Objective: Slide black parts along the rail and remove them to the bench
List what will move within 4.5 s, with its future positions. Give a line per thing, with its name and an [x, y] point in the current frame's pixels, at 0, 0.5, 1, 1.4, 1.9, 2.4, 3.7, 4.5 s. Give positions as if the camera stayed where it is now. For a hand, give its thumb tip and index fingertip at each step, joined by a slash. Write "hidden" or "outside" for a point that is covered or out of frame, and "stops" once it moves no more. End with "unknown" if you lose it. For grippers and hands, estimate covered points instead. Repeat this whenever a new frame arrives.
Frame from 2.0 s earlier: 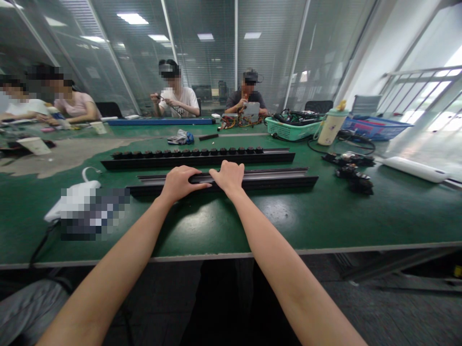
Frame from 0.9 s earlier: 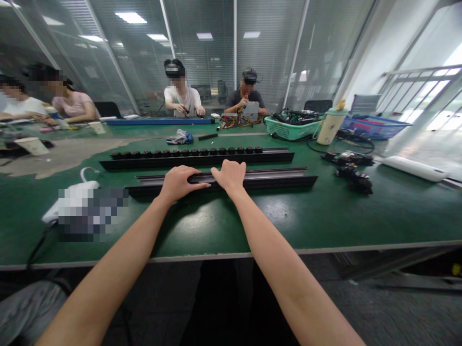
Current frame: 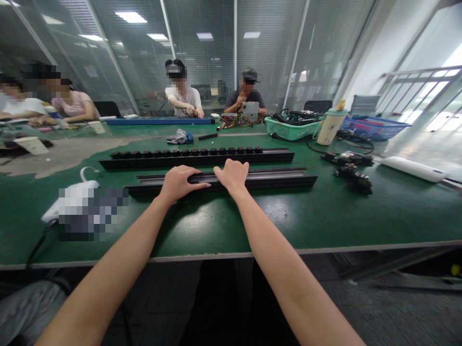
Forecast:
right hand: [218, 166]/[226, 169] [219, 166]/[226, 169] [220, 166]/[226, 169] [219, 170]/[227, 168] [221, 176]/[225, 171] [222, 174]/[226, 173] [225, 172]/[230, 171] [226, 171]/[231, 171]

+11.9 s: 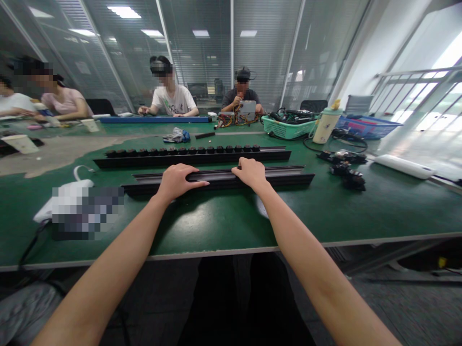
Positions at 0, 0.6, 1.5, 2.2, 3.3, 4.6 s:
right hand: [236, 168]/[240, 167] [236, 168]/[239, 169] [236, 169]/[240, 168] [237, 168]/[242, 168] [242, 166]/[246, 167] [245, 165]/[250, 166]

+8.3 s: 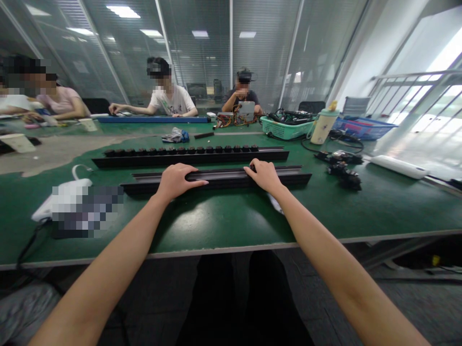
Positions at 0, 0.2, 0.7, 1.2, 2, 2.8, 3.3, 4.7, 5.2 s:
small black plastic part: [253, 168] [253, 168] [253, 167] [254, 166] [257, 166] [259, 166] [260, 165] [263, 165] [265, 165]
right hand: [246, 168]/[250, 168] [246, 167]/[251, 168] [247, 166]/[253, 167] [249, 166]/[254, 167] [253, 166]/[257, 163] [256, 165]/[258, 165] [256, 165]/[259, 165] [261, 164]/[262, 164] [262, 163]/[264, 164]

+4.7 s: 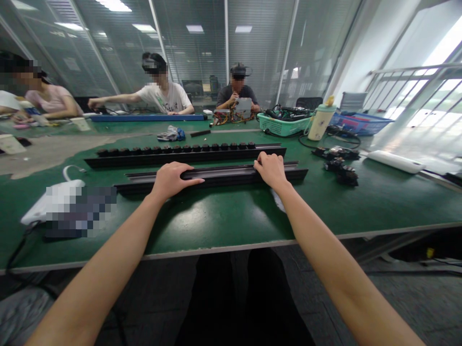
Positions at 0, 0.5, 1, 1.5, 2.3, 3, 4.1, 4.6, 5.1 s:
small black plastic part: [260, 162] [261, 162] [263, 162] [265, 163] [266, 163] [269, 163] hidden hidden hidden
right hand: [257, 161]/[259, 162] [258, 161]/[260, 162] [260, 161]/[262, 162] [258, 161]/[264, 162] [260, 162]/[266, 164] [262, 162]/[268, 164] [267, 162]/[271, 164] stops

